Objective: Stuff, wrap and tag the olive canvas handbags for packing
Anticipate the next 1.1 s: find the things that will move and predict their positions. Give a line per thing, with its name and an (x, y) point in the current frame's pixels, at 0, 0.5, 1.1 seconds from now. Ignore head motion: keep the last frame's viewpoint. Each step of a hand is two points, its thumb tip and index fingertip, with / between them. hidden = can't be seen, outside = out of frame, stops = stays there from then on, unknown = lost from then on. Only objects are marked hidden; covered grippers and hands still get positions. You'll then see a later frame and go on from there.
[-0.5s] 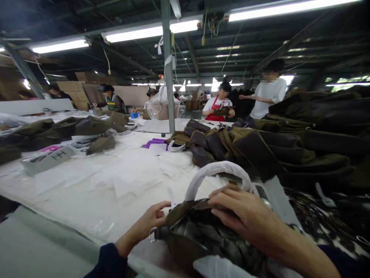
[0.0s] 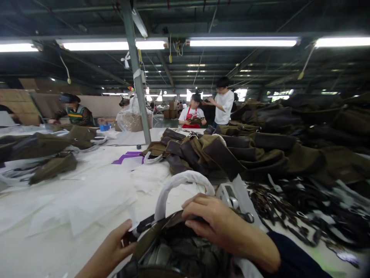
olive canvas handbag with wrapped handles: (179, 251) (202, 257) (184, 267)
coiled dark leather strap: (140, 228) (158, 234) (196, 248)
right hand: (188, 223)/(184, 221) (199, 206)/(187, 199) (193, 226)/(189, 227)

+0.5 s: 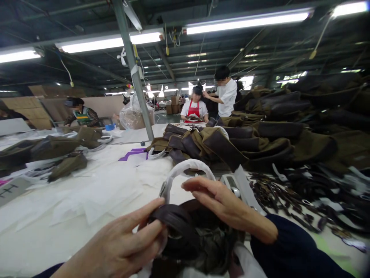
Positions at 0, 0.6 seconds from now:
olive canvas handbag with wrapped handles: (197, 239) (180, 248)
coiled dark leather strap: (160, 222) (191, 232)
right hand: (195, 195)/(183, 189) (189, 213)/(186, 214)

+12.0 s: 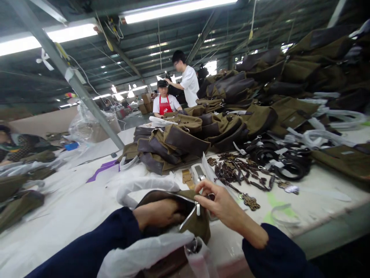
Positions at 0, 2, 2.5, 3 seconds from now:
olive canvas handbag with wrapped handles: (171, 228) (161, 233) (165, 230) (163, 233)
right hand: (197, 197)/(197, 196) (167, 204)/(165, 206) unknown

